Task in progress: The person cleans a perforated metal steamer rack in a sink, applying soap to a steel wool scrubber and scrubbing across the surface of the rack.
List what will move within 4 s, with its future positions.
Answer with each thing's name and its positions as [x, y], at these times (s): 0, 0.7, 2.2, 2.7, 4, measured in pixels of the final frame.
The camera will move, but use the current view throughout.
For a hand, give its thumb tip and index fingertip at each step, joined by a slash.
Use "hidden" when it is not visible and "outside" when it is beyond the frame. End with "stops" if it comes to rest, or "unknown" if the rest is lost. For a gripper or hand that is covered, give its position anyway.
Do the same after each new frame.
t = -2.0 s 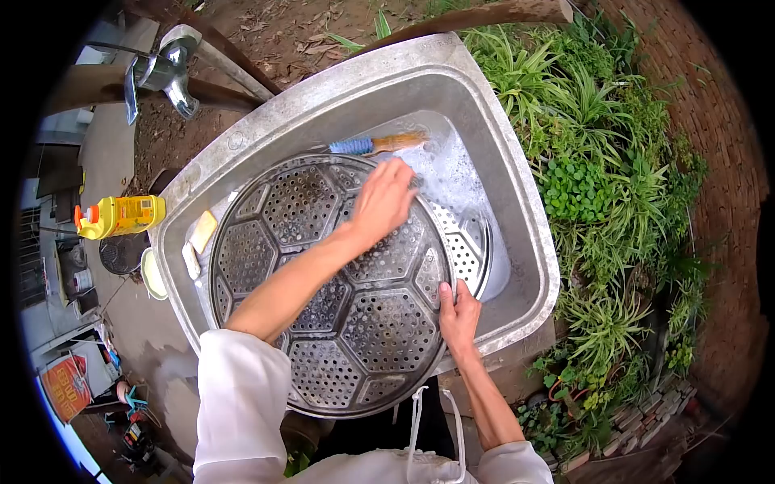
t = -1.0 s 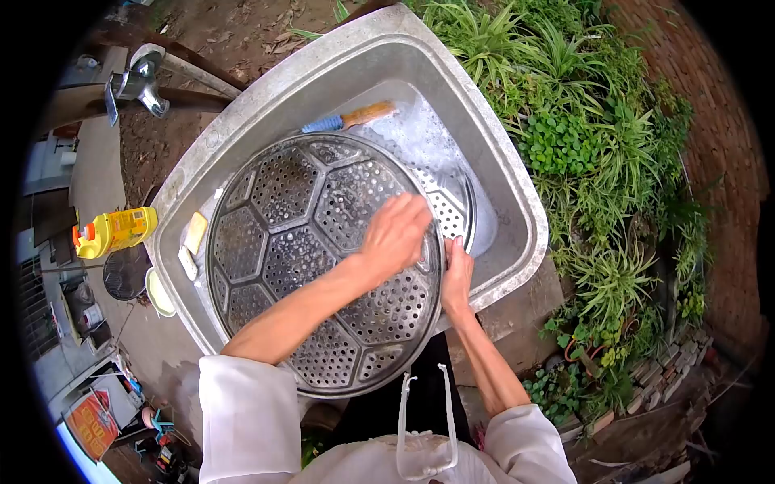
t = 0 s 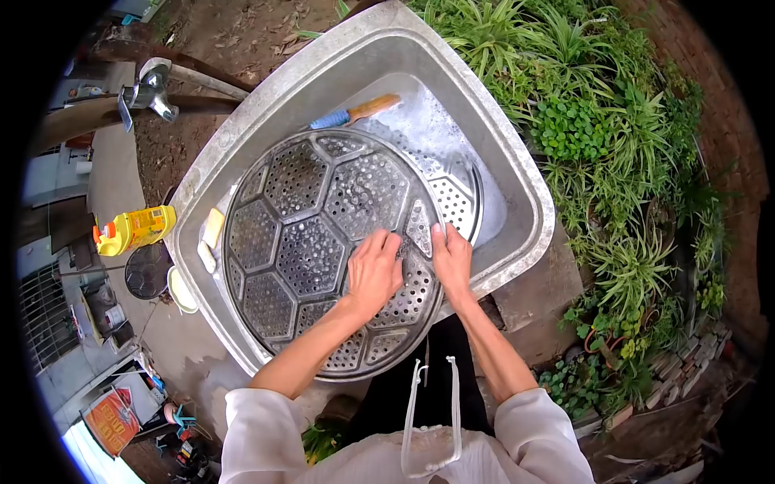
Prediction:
round perforated metal steamer rack: [329, 254] [333, 259] [320, 261] [318, 269] [317, 261]
steel wool scrubber: [397, 250] [401, 230] hidden hidden [361, 193]
left hand: [396, 259]/[396, 246] [398, 239]/[406, 228] [367, 252]/[365, 246] [320, 224]/[321, 209] [363, 203]/[359, 192]
right hand: [436, 226]/[437, 240] [448, 223]/[432, 225] [433, 237]/[435, 247] [398, 187]/[405, 189] [422, 228]/[431, 238]

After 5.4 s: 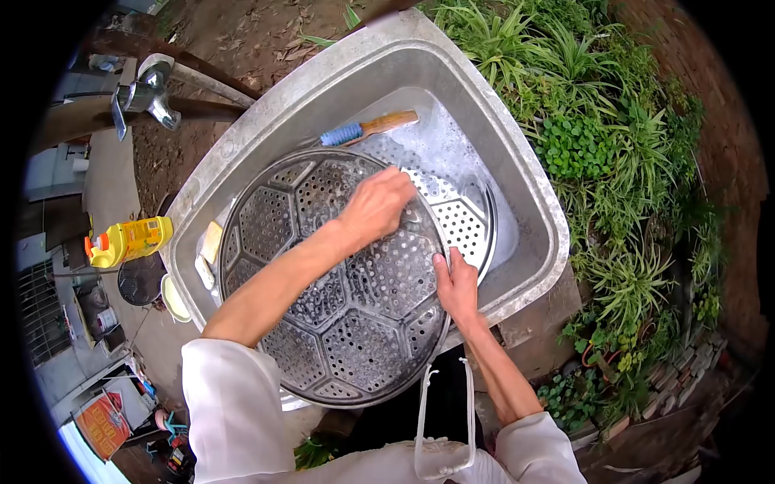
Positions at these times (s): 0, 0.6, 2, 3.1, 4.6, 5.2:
steel wool scrubber: [408, 194] [345, 153] hidden [455, 280] hidden [303, 230]
left hand: [392, 203]/[409, 194] [350, 163]/[358, 152] [426, 243]/[437, 239] [428, 279]/[452, 275] [394, 312]/[402, 298] [312, 232]/[299, 220]
right hand: [436, 255]/[444, 261] [440, 256]/[448, 264] [471, 247]/[452, 267] [481, 251]/[453, 266] [439, 260]/[449, 255] [431, 232]/[435, 244]

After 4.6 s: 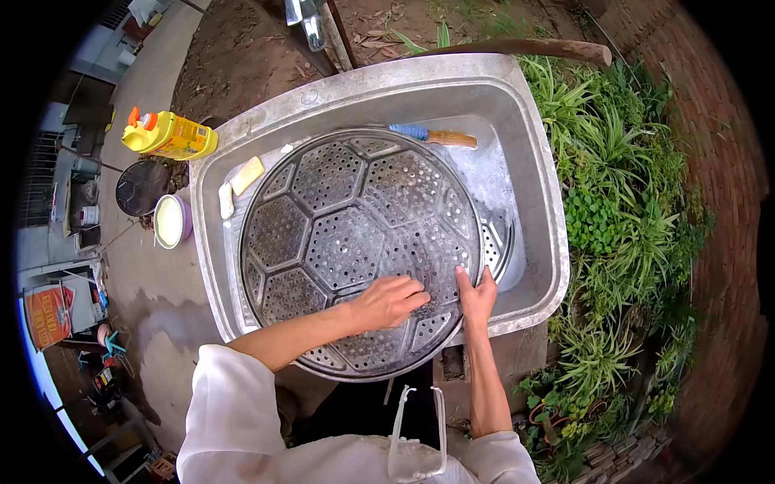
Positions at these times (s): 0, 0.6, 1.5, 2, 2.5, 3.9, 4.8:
round perforated metal steamer rack: [357, 253] [349, 262] [349, 255] [350, 249] [354, 247] [351, 247] [334, 260]
steel wool scrubber: hidden [354, 197] [397, 184] [421, 177] hidden [363, 230] [354, 261]
left hand: [408, 298]/[422, 287] [362, 202]/[354, 187] [412, 194]/[417, 184] [411, 179]/[423, 174] [442, 248]/[453, 250] [355, 240]/[369, 221] [349, 268]/[349, 254]
right hand: [461, 267]/[468, 267] [462, 242]/[459, 254] [456, 261]/[455, 273] [459, 259]/[454, 270] [474, 260]/[461, 275] [462, 230]/[465, 228] [446, 267]/[445, 278]

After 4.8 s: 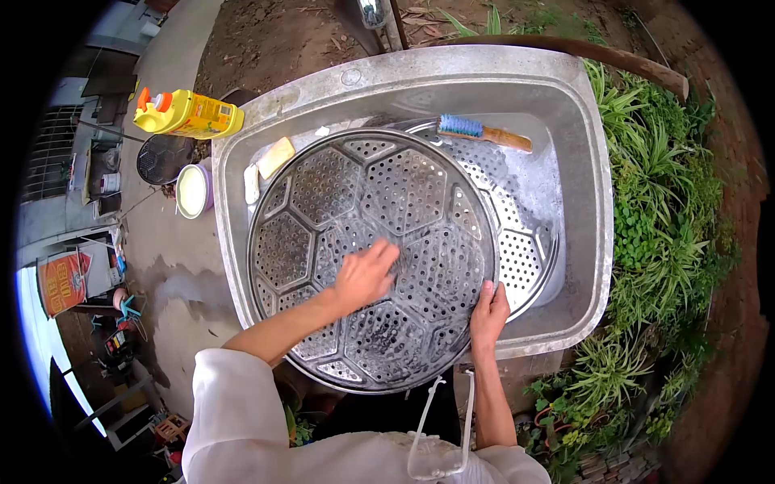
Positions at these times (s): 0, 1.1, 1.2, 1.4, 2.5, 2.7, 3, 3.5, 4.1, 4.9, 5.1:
round perforated metal steamer rack: [369, 260] [366, 255] [366, 256] [367, 259] [384, 260] [385, 256] [385, 255] [392, 254] [398, 259] stops
steel wool scrubber: [392, 266] [324, 172] [322, 179] [388, 166] hidden hidden [455, 167] [439, 139] [498, 203] [489, 310] [499, 283]
left hand: [387, 272]/[388, 259] [330, 175]/[317, 170] [329, 178]/[314, 174] [396, 169]/[379, 167] [472, 237]/[485, 241] [463, 218]/[479, 213] [446, 175]/[462, 165] [445, 145]/[441, 130] [491, 217]/[500, 206] [471, 308]/[489, 307] [480, 284]/[497, 280]
right hand: [488, 281]/[485, 290] [491, 260]/[489, 271] [489, 237]/[488, 248] [489, 250]/[486, 252] [500, 272]/[490, 279] [481, 274]/[486, 277] [474, 275]/[486, 273] [475, 297]/[482, 282] [491, 295]/[490, 294] [509, 288]/[488, 296] [511, 291]/[491, 298]

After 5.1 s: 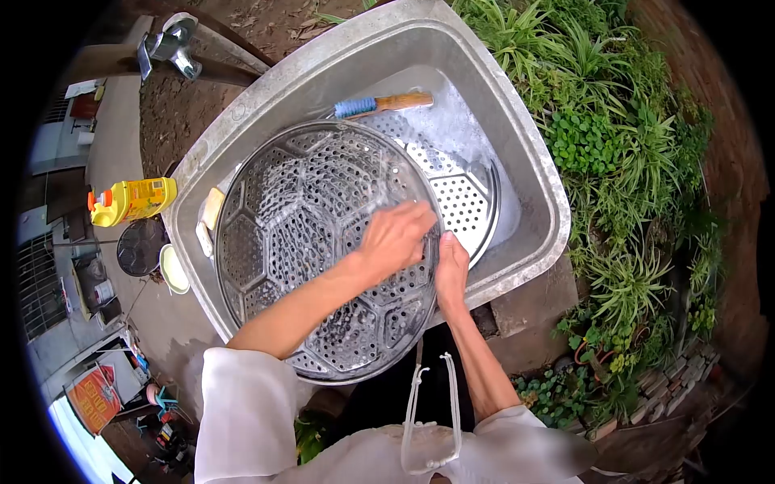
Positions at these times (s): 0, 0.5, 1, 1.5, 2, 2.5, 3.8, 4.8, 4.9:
steel wool scrubber: [430, 230] [431, 238] [432, 246] [433, 254] [419, 217] [386, 172] hidden hidden hidden
left hand: [412, 239]/[424, 227] [354, 221]/[366, 210] [379, 221]/[392, 211] [414, 260]/[431, 247] [405, 223]/[419, 210] [376, 181]/[387, 166] [406, 302]/[419, 295] [370, 282]/[368, 269] [365, 325]/[369, 314]
right hand: [449, 234]/[436, 250] [425, 232]/[421, 244] [439, 228]/[429, 249] [457, 229]/[439, 256] [430, 236]/[432, 242] [445, 229]/[436, 246] [449, 232]/[432, 238] [432, 234]/[425, 247] [432, 234]/[426, 249]

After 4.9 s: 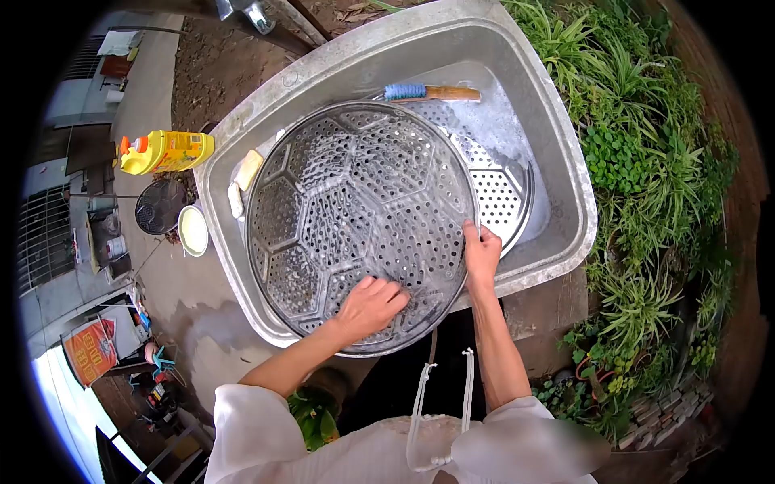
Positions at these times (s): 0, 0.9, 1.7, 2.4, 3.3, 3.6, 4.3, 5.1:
steel wool scrubber: hidden [298, 203] hidden hidden [449, 178] [352, 116] [452, 155] hidden
left hand: [391, 301]/[397, 291] [305, 205]/[298, 191] [426, 238]/[423, 230] [431, 185]/[445, 177] [417, 171]/[433, 164] [354, 116]/[349, 108] [440, 164]/[448, 154] [378, 144]/[388, 130]
right hand: [467, 222]/[459, 235] [464, 243]/[467, 245] [466, 219]/[460, 237] [463, 219]/[461, 233] [463, 225]/[464, 232] [459, 225]/[461, 233] [459, 222]/[463, 237] [458, 203]/[460, 215]

